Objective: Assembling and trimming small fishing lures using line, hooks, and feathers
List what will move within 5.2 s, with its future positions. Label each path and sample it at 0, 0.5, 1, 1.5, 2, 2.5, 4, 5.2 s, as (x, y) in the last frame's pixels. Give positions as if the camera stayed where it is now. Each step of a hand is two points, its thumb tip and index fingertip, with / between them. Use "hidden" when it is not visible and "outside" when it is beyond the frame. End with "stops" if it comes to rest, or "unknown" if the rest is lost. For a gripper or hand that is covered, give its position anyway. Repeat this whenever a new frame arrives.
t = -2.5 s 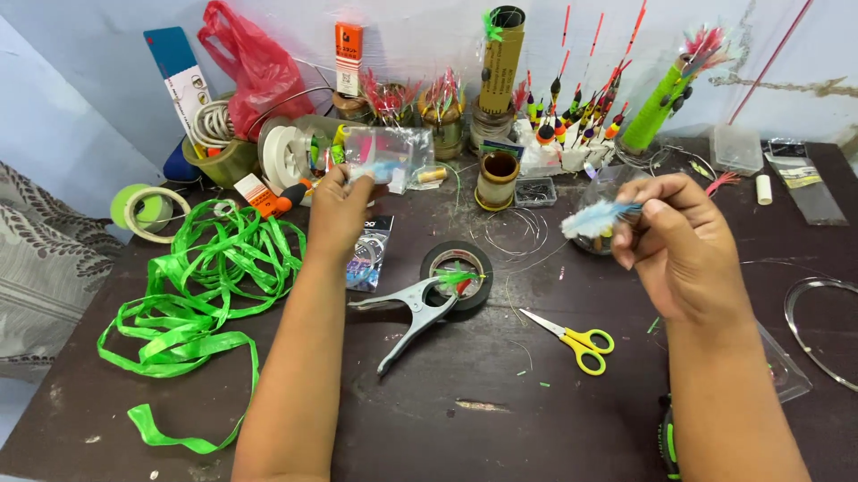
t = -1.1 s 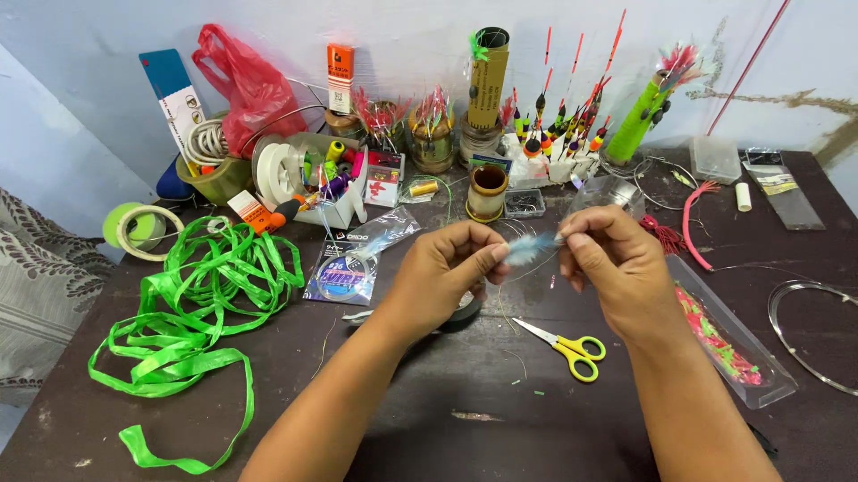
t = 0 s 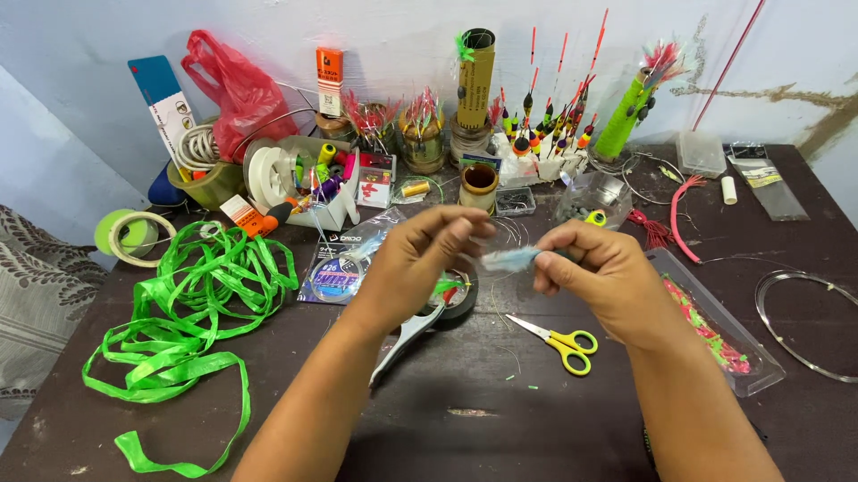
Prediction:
light blue feather: (512, 258) (515, 254) (522, 263) (527, 245) (510, 220) (489, 211) (526, 246) (515, 245)
yellow-handled scissors: (556, 341) (556, 341) (556, 341) (556, 341) (551, 337) (567, 325) (559, 330) (527, 331)
left hand: (470, 225)/(489, 216) (487, 250)/(491, 250) (501, 258)/(507, 263) (480, 243)/(484, 250) (465, 227)/(472, 233) (443, 221)/(447, 222) (477, 246)/(482, 256) (475, 243)/(472, 249)
right hand: (539, 257)/(533, 252) (538, 255)/(532, 253) (533, 258)/(522, 261) (602, 215)/(587, 193) (568, 348)/(566, 342) (590, 355)/(588, 333) (558, 376)/(534, 339) (514, 374)/(502, 338)

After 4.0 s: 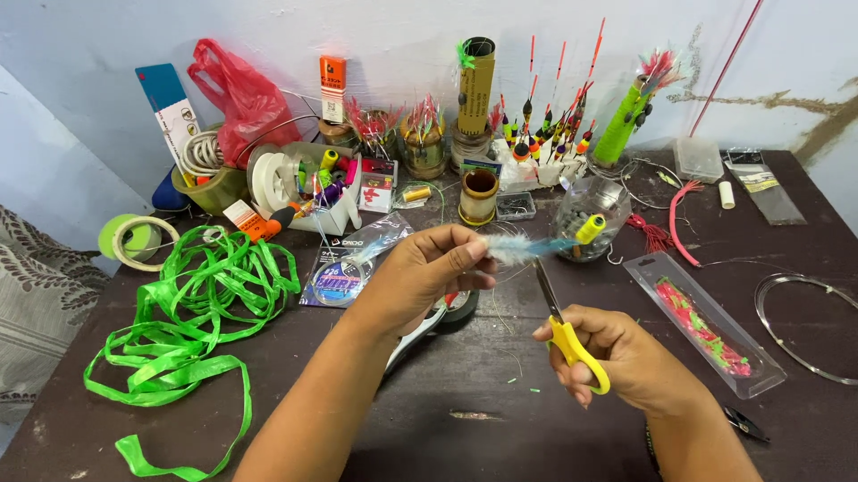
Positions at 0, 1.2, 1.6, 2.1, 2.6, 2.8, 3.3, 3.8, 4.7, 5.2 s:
light blue feather: (528, 248) (517, 246) (529, 250) (541, 261) (542, 264) (541, 261) (548, 263) (541, 260) stops
yellow-handled scissors: (562, 331) (530, 332) (551, 336) (555, 336) stops
left hand: (480, 247)/(484, 258) (477, 245)/(474, 251) (483, 250)/(482, 259) (493, 259)/(491, 269) (498, 264)/(495, 274) (501, 266)/(500, 275) stops
right hand: (561, 377)/(536, 341) (517, 376)/(505, 340) (566, 377)/(520, 351) (569, 382)/(523, 353) (573, 380)/(525, 349) (570, 381)/(526, 352) (574, 382)/(525, 353) (573, 378)/(528, 349) (568, 372)/(529, 348) (569, 372)/(528, 349)

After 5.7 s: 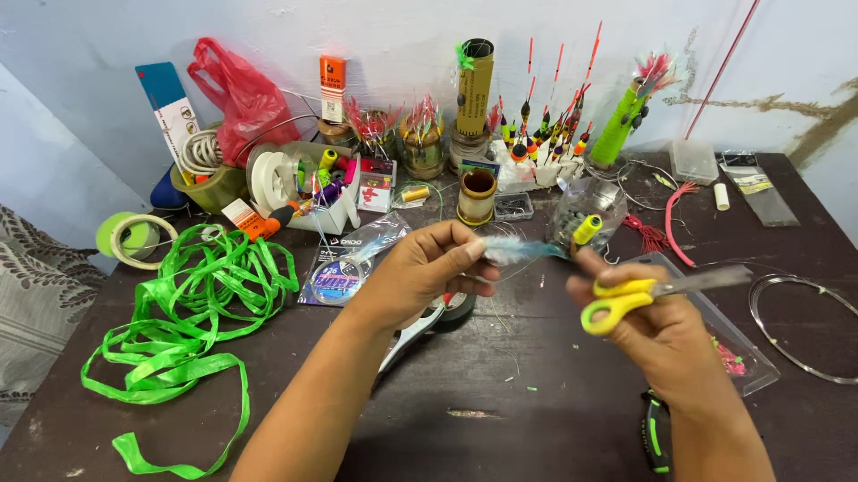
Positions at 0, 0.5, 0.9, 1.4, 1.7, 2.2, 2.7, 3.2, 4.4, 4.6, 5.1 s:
light blue feather: (520, 250) (514, 272) (511, 269) (500, 279) (501, 275) (502, 273) (516, 268) (517, 264) (517, 232) (521, 235) (525, 236)
yellow-handled scissors: (649, 292) (602, 275) (586, 265) (589, 270) (577, 275) (583, 272) (586, 268) (590, 265) (562, 312) (560, 312) (552, 313)
left hand: (478, 248)/(480, 257) (492, 265)/(493, 274) (513, 282)/(522, 222) (520, 305)/(509, 238) (507, 287)/(510, 251) (515, 275)/(516, 262) (508, 268)/(512, 262) (505, 265)/(510, 256) (474, 244)/(481, 242) (477, 247)/(482, 246) (482, 251)/(486, 248)
right hand: (598, 320)/(603, 285) (536, 274)/(530, 279) (523, 266)/(519, 266) (528, 267)/(520, 278) (521, 268)/(514, 277) (523, 259)/(508, 266) (530, 256)/(513, 263) (530, 256)/(518, 258) (564, 349)/(555, 352) (569, 353)/(551, 353) (553, 355)/(540, 349)

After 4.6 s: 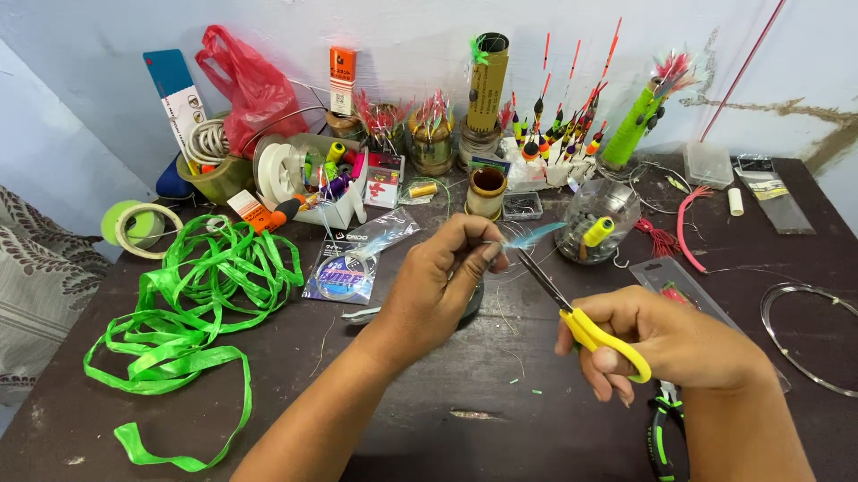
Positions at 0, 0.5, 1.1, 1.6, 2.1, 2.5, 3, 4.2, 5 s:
light blue feather: (534, 237) (537, 238) (537, 245) (530, 235) (522, 244) (489, 342) stops
yellow-handled scissors: (575, 320) (562, 322) (557, 313) (557, 310) (560, 315) (592, 293) (594, 266) (607, 215) (609, 215)
left hand: (493, 250)/(498, 250) (498, 255)/(503, 252) (501, 257)/(505, 253) (505, 255)/(508, 255) (506, 258)/(509, 257) (487, 247)/(486, 246) (408, 177)/(407, 180) (371, 175)/(381, 177) (382, 185)/(385, 190)
right hand: (584, 363)/(564, 361) (567, 364)/(552, 357) (561, 358)/(556, 350) (553, 359)/(555, 354) (555, 359)/(571, 359) (585, 338)/(585, 340) (599, 305)/(585, 303) (607, 287)/(599, 280) (608, 285)/(599, 275)

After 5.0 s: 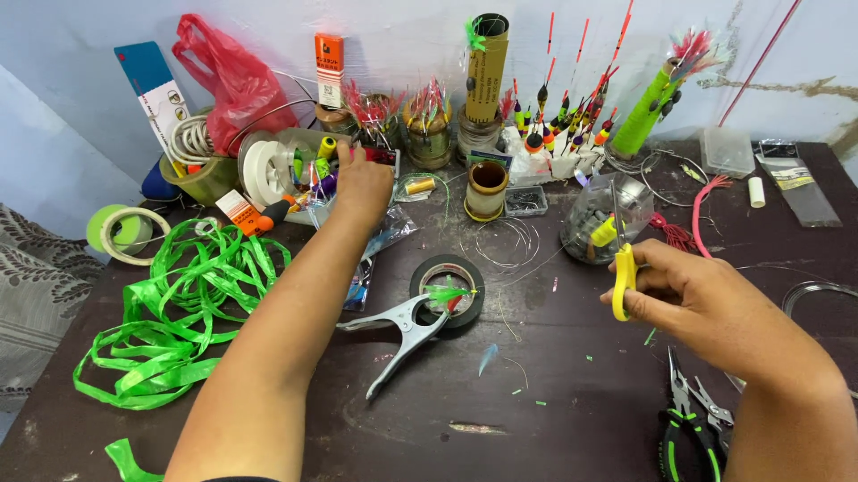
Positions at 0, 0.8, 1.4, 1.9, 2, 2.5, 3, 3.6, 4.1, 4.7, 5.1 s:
light blue feather: (488, 356) (488, 356) (488, 356) (488, 356) (488, 356) (488, 356) hidden hidden (506, 349) (515, 326) (514, 347)
yellow-handled scissors: (623, 260) (645, 271) (589, 348) (572, 342) (572, 349) (608, 384) stops
left hand: (376, 183)/(380, 187) (369, 170)/(376, 162) (435, 316)/(443, 307) (479, 384)/(469, 363) (485, 381)/(473, 358) (487, 349)/(487, 347) (477, 336)/(481, 343) (466, 351)/(471, 353) (500, 347)/(503, 349) (504, 327)/(506, 334) (500, 344)/(510, 340)
right hand: (618, 300)/(609, 288) (620, 299)/(607, 280) (596, 355)/(604, 337) (568, 339)/(572, 337) (556, 341)/(562, 336) (532, 347)/(524, 341) (549, 329)/(530, 324) (569, 324)/(551, 323) (541, 349)/(526, 349) (547, 358)/(549, 326) (529, 369)/(536, 362)

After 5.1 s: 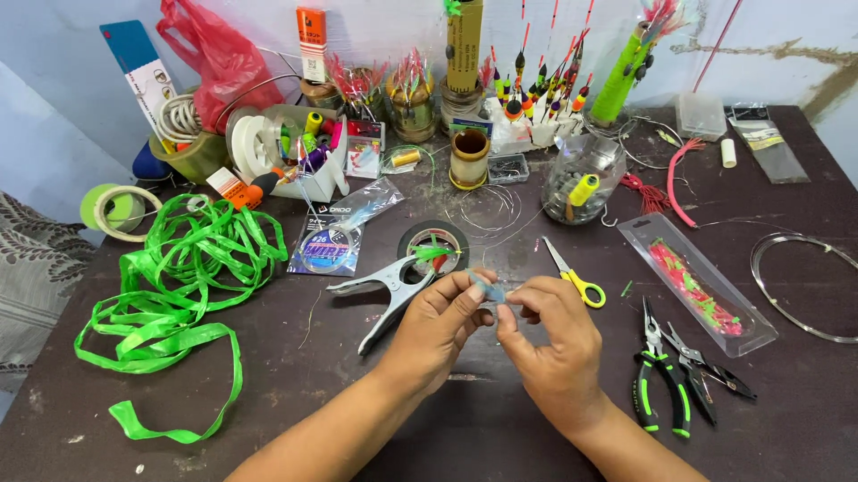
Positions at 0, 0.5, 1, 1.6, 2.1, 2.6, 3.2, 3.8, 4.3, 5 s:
light blue feather: (491, 289) (483, 290) (520, 275) (539, 260) (481, 283) (450, 305) (461, 301) (455, 292) (456, 300) (460, 304)
grey spring clamp with green lure: (395, 287) (395, 287) (395, 287) (419, 268) (431, 301) (435, 328) (410, 372) (423, 347) (418, 352) (417, 358)
left hand: (479, 290)/(488, 287) (481, 292)/(489, 292) (379, 216)/(394, 205) (442, 277)/(425, 248) (465, 321)/(437, 273) (480, 346)/(447, 293) (470, 316)/(476, 297) (436, 322)/(464, 305) (444, 328)/(460, 312) (451, 333)/(467, 316)
right hand: (504, 307)/(510, 299) (505, 303)/(506, 305) (547, 287)/(544, 282) (567, 275)/(564, 273) (507, 294)/(506, 299) (493, 313)/(493, 319) (492, 307)/(489, 313) (501, 318)/(495, 299) (486, 324)/(482, 314) (488, 324)/(489, 323)

